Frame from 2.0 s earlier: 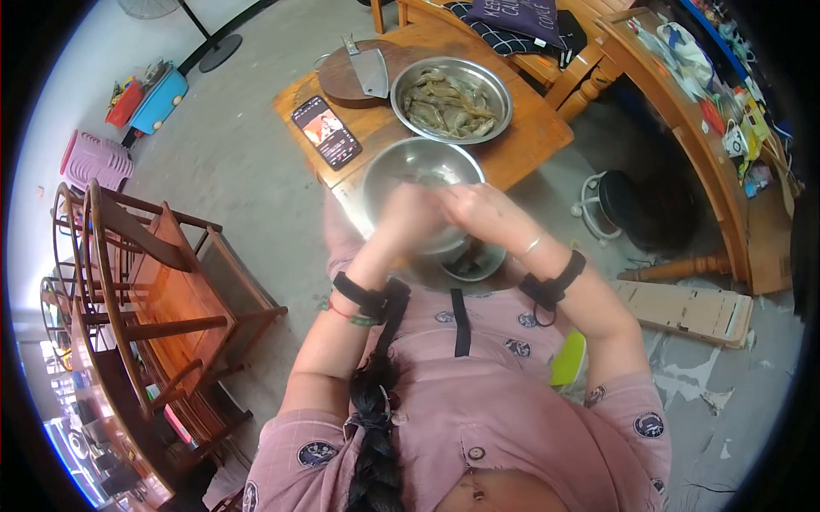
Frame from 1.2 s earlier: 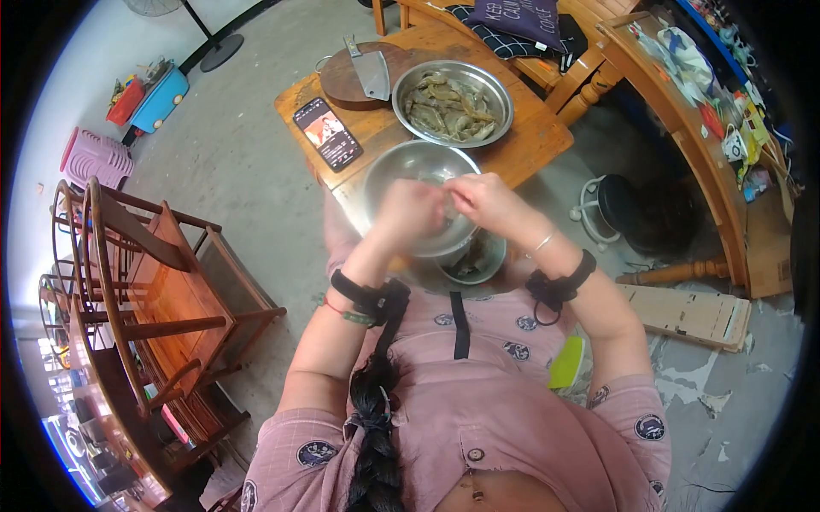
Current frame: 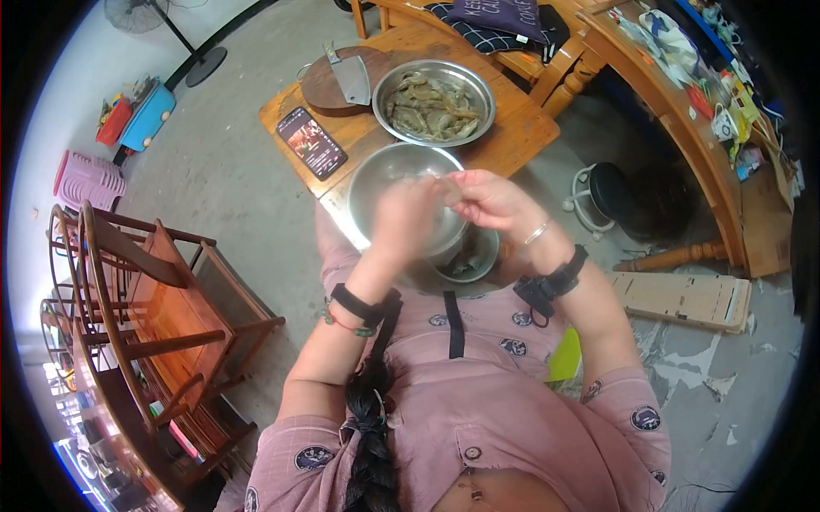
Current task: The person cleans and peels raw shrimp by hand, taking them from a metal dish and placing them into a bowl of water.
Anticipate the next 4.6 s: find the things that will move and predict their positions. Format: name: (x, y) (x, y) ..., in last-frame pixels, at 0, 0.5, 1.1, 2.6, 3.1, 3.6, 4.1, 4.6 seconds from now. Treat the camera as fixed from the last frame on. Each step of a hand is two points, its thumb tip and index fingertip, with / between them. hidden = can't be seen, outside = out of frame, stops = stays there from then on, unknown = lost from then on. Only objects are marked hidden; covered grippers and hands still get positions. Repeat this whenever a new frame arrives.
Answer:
raw grey shrimp: (447, 192) (422, 165) (423, 177) (444, 192) (447, 192) (461, 197) (424, 173) hidden
left hand: (436, 188)/(436, 178) (413, 169)/(410, 164) (409, 175)/(417, 184) (442, 197)/(446, 199) (444, 195)/(448, 188) (450, 189)/(454, 178) (412, 163)/(415, 161) (403, 184)/(399, 170)
right hand: (448, 178)/(439, 180) (453, 208)/(453, 213) (501, 214)/(495, 207) (454, 191)/(450, 192) (457, 186)/(452, 191) (468, 178)/(457, 186) (475, 210)/(483, 217) (499, 222)/(492, 220)

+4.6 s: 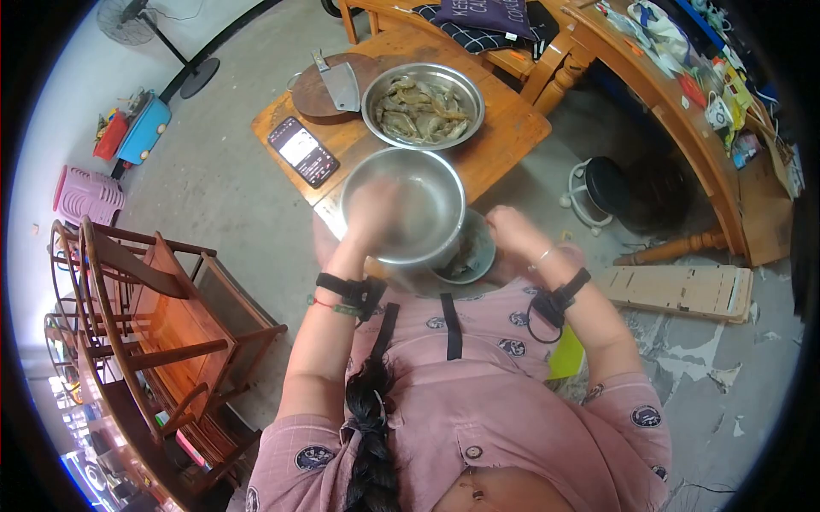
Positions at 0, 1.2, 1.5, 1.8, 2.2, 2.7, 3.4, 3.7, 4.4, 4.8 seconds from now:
raw grey shrimp: hidden hidden (446, 112) (428, 144) (420, 195) (419, 191) (419, 185) (419, 185) (428, 192) (434, 191)
left hand: (394, 188)/(390, 175) (401, 196)/(400, 189) (407, 191)/(410, 187) (412, 175)/(398, 149) (405, 195)/(402, 189) (417, 193)/(415, 190) (412, 190)/(418, 188) (417, 192)/(418, 188) (424, 191)/(420, 178) (429, 189)/(428, 178)
right hand: (492, 222)/(485, 221) (446, 113)/(447, 107) (446, 113)/(451, 109) (434, 148)/(439, 141) (419, 203)/(422, 187) (428, 199)/(421, 189) (426, 201)/(433, 193) (425, 198)/(432, 190) (431, 187)/(437, 200) (440, 190)/(446, 207)

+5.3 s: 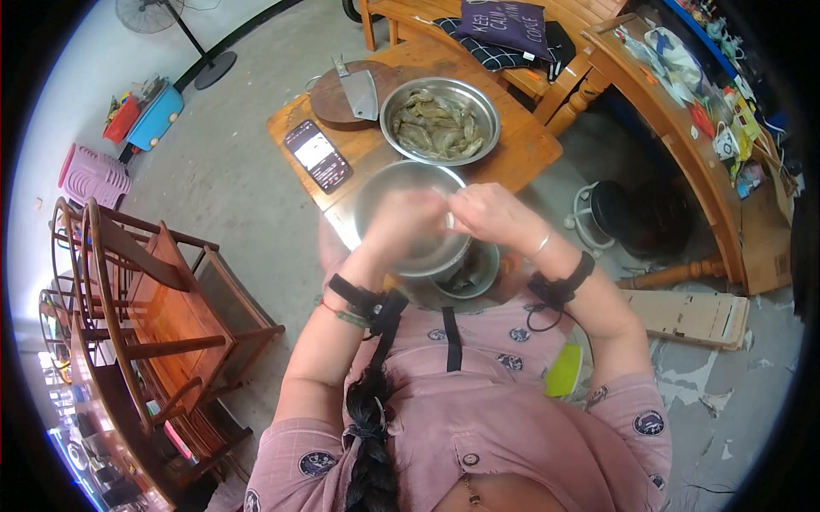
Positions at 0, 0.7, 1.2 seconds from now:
raw grey shrimp: (447, 205) (443, 198) (424, 202)
left hand: (437, 204)/(441, 203) (442, 198)/(439, 187) (407, 198)/(409, 179)
right hand: (454, 215)/(462, 205) (465, 198)/(476, 213) (497, 234)/(509, 236)

